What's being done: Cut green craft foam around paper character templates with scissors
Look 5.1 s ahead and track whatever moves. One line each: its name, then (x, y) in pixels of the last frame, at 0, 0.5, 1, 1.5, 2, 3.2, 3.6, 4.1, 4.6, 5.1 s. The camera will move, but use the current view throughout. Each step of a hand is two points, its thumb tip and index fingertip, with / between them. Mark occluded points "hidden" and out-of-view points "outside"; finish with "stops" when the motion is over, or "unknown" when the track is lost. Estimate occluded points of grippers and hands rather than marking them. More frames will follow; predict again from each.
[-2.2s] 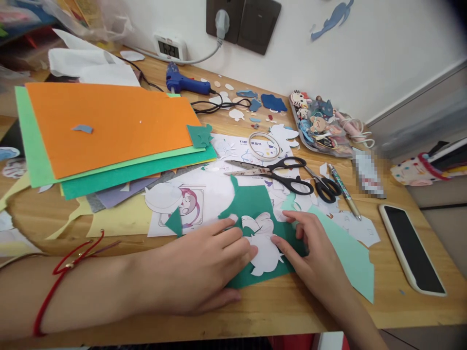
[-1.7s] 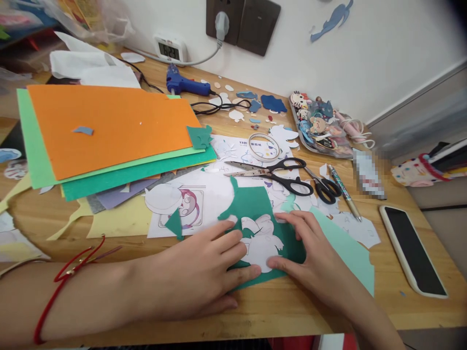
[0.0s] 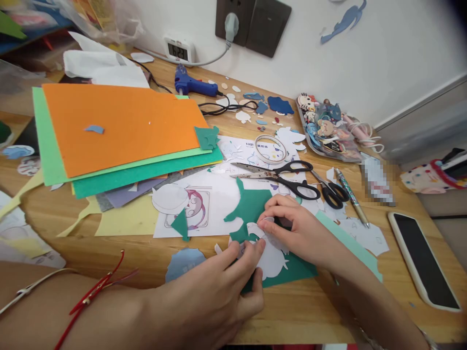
right hand: (260, 220)/(261, 229) (261, 229)/(257, 225) (270, 233)/(270, 214) (278, 245)/(268, 225) (275, 246)/(259, 227) (257, 260)/(240, 234) (258, 279)/(248, 244) (271, 282)/(256, 258) (283, 268)/(266, 262) (281, 267)/(260, 259)

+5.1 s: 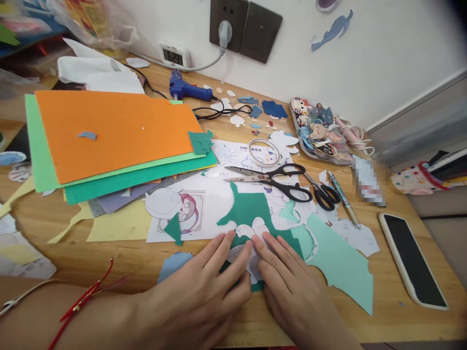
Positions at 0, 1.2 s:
dark green craft foam sheet: (260, 237) (267, 249)
white paper character template: (252, 249) (267, 262)
left hand: (240, 313)/(246, 275) (250, 268)/(244, 258)
right hand: (273, 269)/(252, 261) (291, 202)/(275, 188)

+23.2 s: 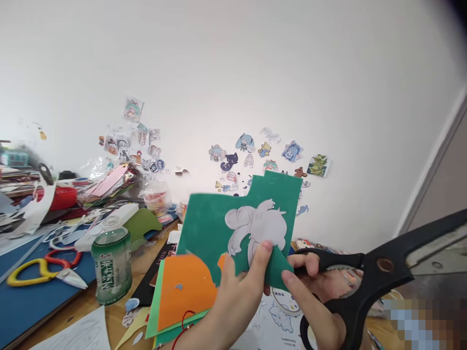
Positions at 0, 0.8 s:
large black-handled scissors: (381, 268) (368, 270)
right hand: (284, 268)/(302, 277) (275, 281)/(302, 290)

